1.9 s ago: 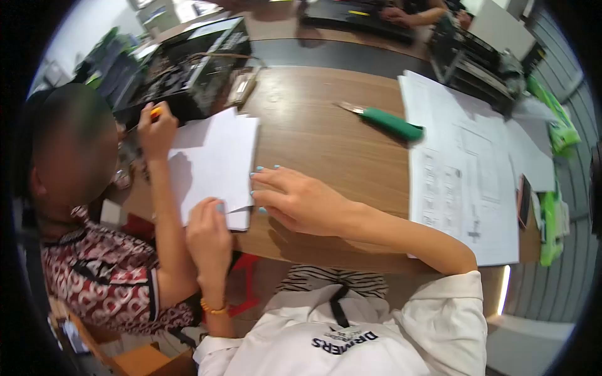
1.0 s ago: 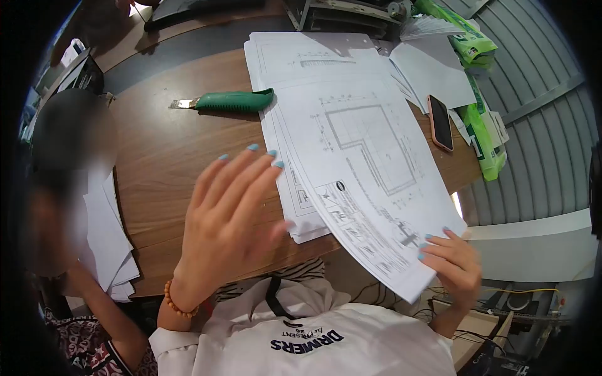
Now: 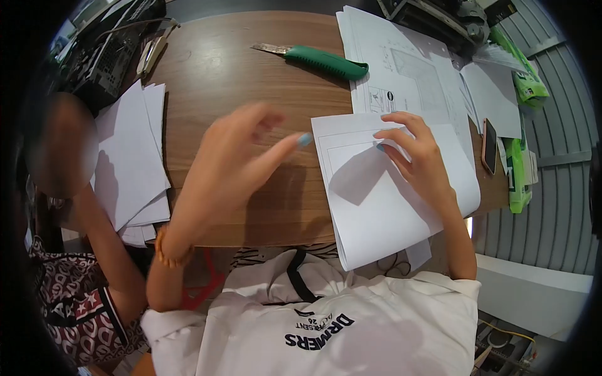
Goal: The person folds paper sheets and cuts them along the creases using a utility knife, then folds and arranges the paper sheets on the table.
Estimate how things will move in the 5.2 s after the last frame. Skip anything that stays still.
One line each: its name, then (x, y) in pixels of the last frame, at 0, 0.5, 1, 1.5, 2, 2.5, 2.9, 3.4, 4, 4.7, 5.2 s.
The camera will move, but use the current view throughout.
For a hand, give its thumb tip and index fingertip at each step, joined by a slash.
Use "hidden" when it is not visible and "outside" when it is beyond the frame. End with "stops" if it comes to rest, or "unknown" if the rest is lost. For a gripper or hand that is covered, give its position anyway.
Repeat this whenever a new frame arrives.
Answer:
large white sheet with floor plan: (390, 188) (400, 182) (404, 173) (404, 173) (404, 170) (407, 169) (407, 171) (415, 180) (419, 150) (413, 118) (397, 124)
left hand: (299, 139)/(278, 124) (355, 140)/(330, 131) (356, 128)/(340, 134) (351, 131)/(343, 133) (348, 132)/(341, 131) (345, 133)/(342, 131) (346, 130)/(341, 129) (354, 130)/(340, 131) (357, 99)/(348, 101) (339, 70)/(329, 73) (338, 71)/(325, 75)
right hand: (387, 149)/(384, 139) (407, 166)/(415, 137) (396, 187)/(406, 151) (396, 186)/(405, 151) (398, 186)/(405, 151) (399, 186)/(403, 150) (398, 186)/(403, 151) (399, 192)/(405, 157) (408, 159)/(415, 128) (450, 114)/(471, 81) (445, 114)/(461, 93)

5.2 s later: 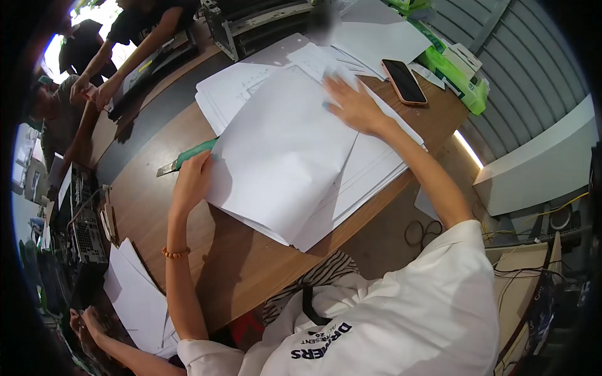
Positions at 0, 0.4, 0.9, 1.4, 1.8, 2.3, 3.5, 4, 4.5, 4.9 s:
green utility knife: (193, 155) (193, 155) (193, 155) (193, 155) (193, 155) (195, 152) (306, 218) (289, 212) (281, 208) (279, 203)
large white sheet with floor plan: (282, 153) (284, 152) (280, 148) (249, 117) (176, 209) (205, 226) hidden (182, 202) stops
left hand: (209, 156)/(206, 164) (215, 152)/(212, 160) (212, 153)/(209, 159) (159, 171)/(168, 164) (142, 262)/(145, 254) (157, 261)/(162, 265) unknown
right hand: (327, 99)/(326, 67) (289, 174)/(275, 127) (296, 224)/(281, 168) (310, 103)/(302, 94) (169, 147)/(168, 148) (209, 154)/(201, 137) (345, 222)/(331, 201) (323, 220)/(309, 198) (313, 217)/(301, 196) (312, 210)/(299, 187)

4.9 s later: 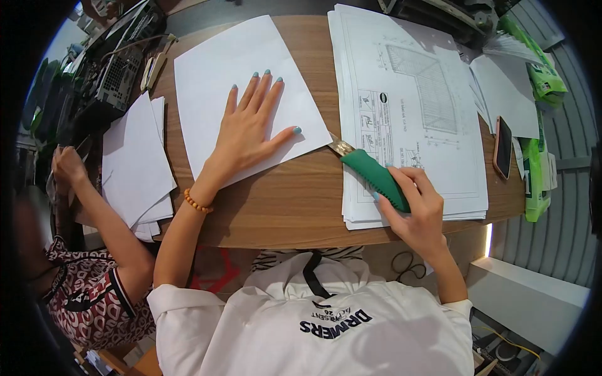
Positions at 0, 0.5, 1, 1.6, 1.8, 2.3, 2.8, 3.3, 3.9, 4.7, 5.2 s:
green utility knife: (365, 169) (366, 144) (351, 111) (343, 97) (337, 84) (309, 45) (296, 12) (379, 39) stops
large white sheet with floor plan: (248, 97) (248, 97) (248, 97) (248, 97) (248, 97) (248, 97) (248, 97) (248, 97) (244, 92) (290, 54) (253, 84)
left hand: (294, 130)/(278, 81) (293, 132)/(275, 82) (293, 131)/(273, 81) (291, 129)/(272, 80) (292, 130)/(272, 82) (293, 130)/(271, 82) (294, 132)/(272, 82) (293, 128)/(266, 79) (292, 127)/(265, 79) (228, 82)/(258, 77) (216, 78)/(252, 75)
right hand: (385, 197)/(393, 170) (389, 168)/(392, 140) (374, 135)/(376, 107) (365, 119)/(366, 93) (358, 104)/(359, 80) (327, 60)/(328, 41) (311, 23)/(315, 12) (297, 36)/(302, 33) (257, 42)/(261, 37) (380, 68)/(377, 63) (339, 106)/(313, 92)

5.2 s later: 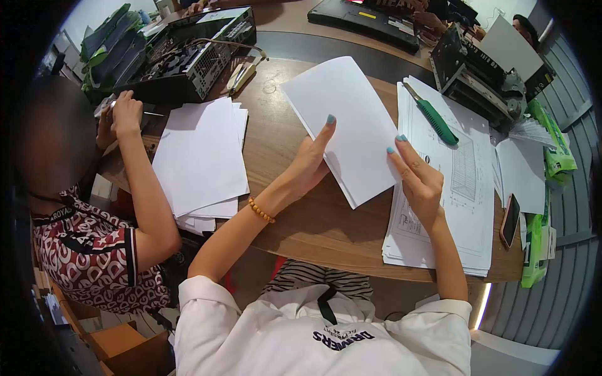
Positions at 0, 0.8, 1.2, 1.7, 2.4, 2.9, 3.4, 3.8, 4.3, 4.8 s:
green utility knife: (432, 116) (432, 116) (432, 116) (432, 116) (432, 116) (432, 116) (431, 112) (404, 201) (388, 187) (387, 186)
large white sheet with floor plan: (343, 127) (356, 131) (353, 140) (330, 162) (328, 158) (316, 151) (300, 137) (299, 141) (302, 140) (304, 139)
left hand: (331, 113)/(342, 120) (336, 123)/(338, 121) (322, 127)/(323, 135) (295, 147)/(289, 153) (293, 145)/(288, 155) (281, 141)/(276, 147) (265, 132)/(263, 142) (264, 134)/(258, 145) (268, 135)/(259, 145) (339, 155)/(317, 123)
right hand: (403, 164)/(392, 149) (390, 131)/(389, 120) (384, 139)/(377, 139) (332, 95)/(343, 75) (354, 69)/(361, 57) (369, 114)/(373, 95) (428, 124)/(437, 122) (407, 212)/(415, 193) (389, 201)/(401, 181) (390, 201)/(403, 178)

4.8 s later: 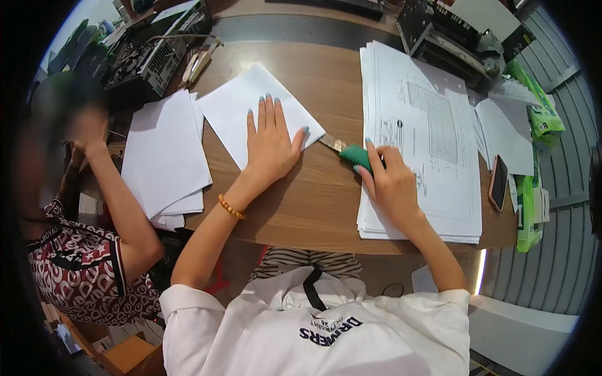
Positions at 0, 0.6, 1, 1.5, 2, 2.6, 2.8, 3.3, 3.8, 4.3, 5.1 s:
green utility knife: (353, 155) (358, 142) (359, 132) (353, 132) (359, 117) (378, 122) (385, 131) (378, 137) (386, 143) (375, 146) (372, 145)
right hand: (359, 170)/(370, 145) (365, 153)/(367, 128) (366, 144)/(364, 120) (361, 143)/(358, 118) (365, 127)/(362, 105) (389, 135)/(388, 113) (394, 146)/(393, 122) (391, 149)/(389, 128) (397, 156)/(395, 133) (385, 159)/(383, 137) (385, 157)/(380, 135)

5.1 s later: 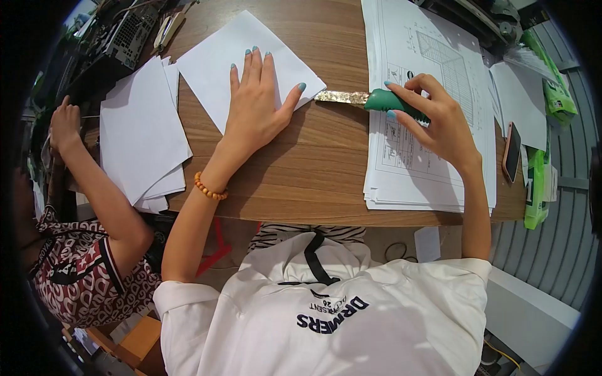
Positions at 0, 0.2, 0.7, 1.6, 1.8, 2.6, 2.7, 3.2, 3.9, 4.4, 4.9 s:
green utility knife: (380, 100) (379, 93) (377, 79) (327, 50) (317, 44) (292, 3) stops
large white sheet with floor plan: (248, 75) (248, 75) (249, 74) (246, 75) (246, 75) (235, 73) (236, 71) (162, 98) (172, 121) (210, 78) (199, 87)
stack of cut white sheets: (144, 132) (144, 132) (144, 132) (144, 132) (144, 132) (144, 132) (144, 132) (144, 132) (175, 142) (203, 106) (197, 107)
left hand: (297, 88)/(266, 56) (302, 92)/(266, 57) (275, 82)/(265, 56) (292, 89)/(265, 56) (292, 89)/(265, 56) (279, 81)/(247, 47) (275, 77)/(241, 45) (111, 111)/(99, 124) (146, 102)/(124, 115) (178, 67)/(157, 79) (168, 98)/(154, 93)
right hand: (396, 115)/(390, 88) (394, 108)/(392, 84) (394, 91)/(392, 67) (337, 58)/(335, 38) (323, 51)/(321, 32) (262, 31)/(276, 29) (256, 44)/(273, 44) (180, 73)/(195, 80) (186, 138)/(191, 132) (233, 61)/(236, 68) (222, 118)/(230, 123)

